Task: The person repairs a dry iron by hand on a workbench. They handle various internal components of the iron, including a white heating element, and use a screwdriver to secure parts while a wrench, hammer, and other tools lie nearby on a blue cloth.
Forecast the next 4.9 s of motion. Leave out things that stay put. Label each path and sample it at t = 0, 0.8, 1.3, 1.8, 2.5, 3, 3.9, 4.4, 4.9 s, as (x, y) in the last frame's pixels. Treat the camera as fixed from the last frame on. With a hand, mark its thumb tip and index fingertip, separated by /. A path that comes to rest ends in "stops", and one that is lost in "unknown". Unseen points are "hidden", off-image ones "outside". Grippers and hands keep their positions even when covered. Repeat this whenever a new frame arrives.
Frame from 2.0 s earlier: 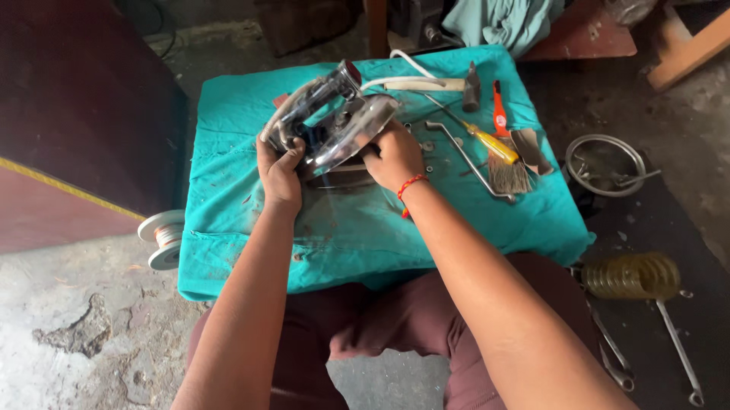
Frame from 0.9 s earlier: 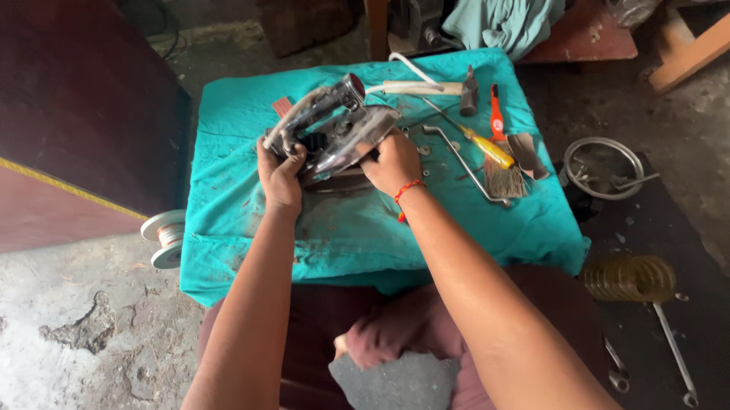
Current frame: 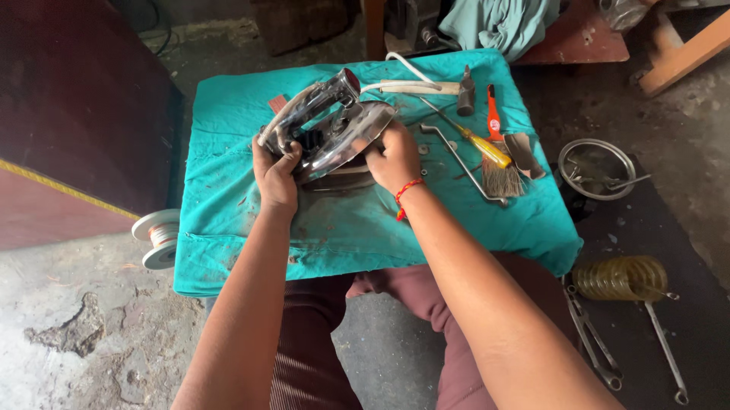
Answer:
right hand: (356, 142)/(362, 126) (423, 136)/(417, 129) (422, 137)/(418, 130) (371, 160)/(382, 157) (371, 158)/(375, 153) (373, 159)/(372, 149) (415, 125)/(416, 121) (377, 152)/(375, 138) (358, 158)/(359, 139)

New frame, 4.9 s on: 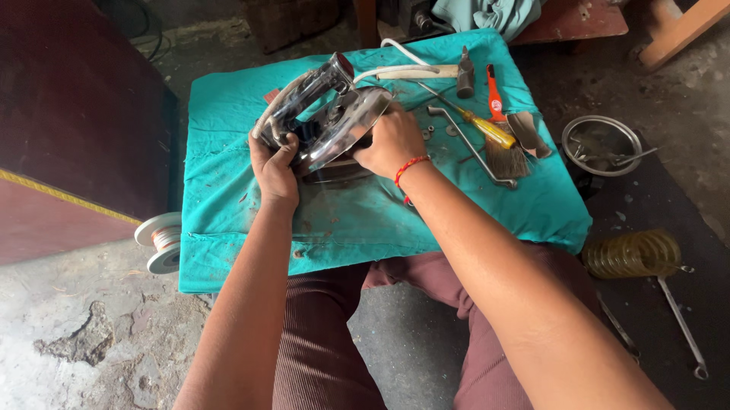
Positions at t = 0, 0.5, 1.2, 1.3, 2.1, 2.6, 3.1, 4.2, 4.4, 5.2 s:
right hand: (357, 148)/(358, 128) (353, 132)/(364, 123) (358, 137)/(373, 132) (356, 138)/(373, 135) (414, 123)/(411, 114) (426, 159)/(419, 148) (370, 137)/(368, 125) (359, 138)/(368, 125) (358, 137)/(368, 122) (365, 138)/(366, 132)

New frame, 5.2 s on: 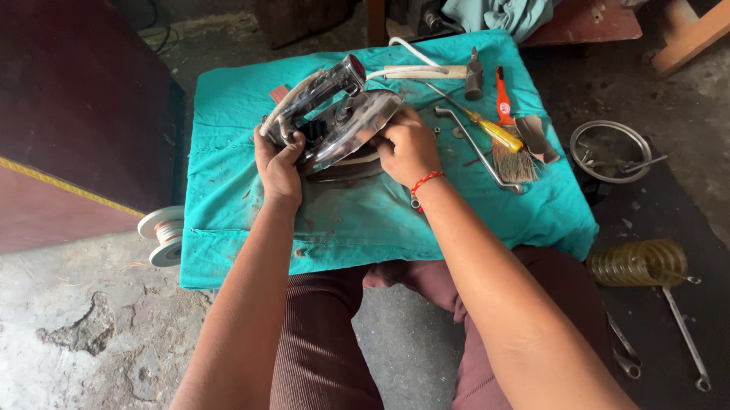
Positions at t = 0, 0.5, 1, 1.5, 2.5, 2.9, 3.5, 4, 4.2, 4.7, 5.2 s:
right hand: (369, 137)/(369, 131) (361, 136)/(373, 122) (385, 123)/(390, 130) (385, 128)/(388, 132) (404, 115)/(401, 111) (449, 132)/(443, 126) (412, 126)/(416, 118) (430, 127)/(431, 124) (414, 123)/(415, 122) (361, 132)/(359, 114) (354, 154)/(356, 120)

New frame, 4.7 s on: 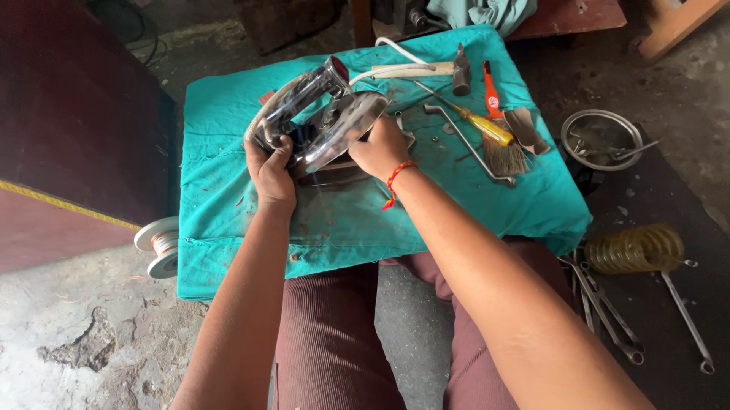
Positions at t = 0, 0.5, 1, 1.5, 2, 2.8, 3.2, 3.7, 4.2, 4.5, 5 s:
right hand: (350, 135)/(348, 117) (345, 157)/(345, 123) (346, 159)/(341, 130) (432, 142)/(426, 141) (351, 150)/(349, 130) (342, 158)/(344, 135) (341, 160)/(348, 138) (335, 160)/(344, 133) (340, 160)/(346, 142) (338, 157)/(345, 138) (334, 156)/(342, 136)

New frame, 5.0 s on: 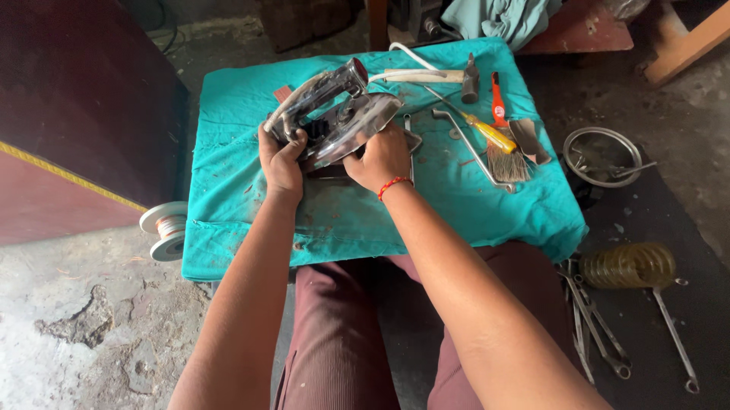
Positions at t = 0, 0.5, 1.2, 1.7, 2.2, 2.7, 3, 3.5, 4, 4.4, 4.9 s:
right hand: (344, 149)/(354, 131) (342, 149)/(351, 128) (454, 126)/(450, 113) (445, 138)/(439, 130) (440, 140)/(434, 131) (352, 149)/(356, 112) (349, 152)/(357, 116) (348, 145)/(356, 116) (347, 148)/(358, 119) stops

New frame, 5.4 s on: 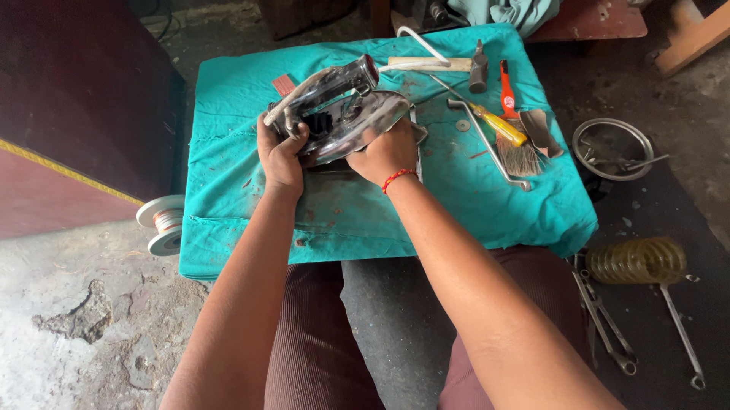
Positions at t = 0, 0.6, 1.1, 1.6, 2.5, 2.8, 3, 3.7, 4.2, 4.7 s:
small straight ring wrench: (417, 154) (417, 154) (417, 154) (417, 154) (422, 155) (421, 153) (426, 151) (448, 140) stops
right hand: (351, 151)/(363, 119) (351, 147)/(362, 119) (348, 146)/(363, 113) (349, 147)/(361, 119) (429, 178)/(420, 175) (445, 189)/(420, 177) (444, 191)/(427, 184) (487, 120)/(479, 115) (472, 133)/(475, 131) (419, 135)/(414, 129)

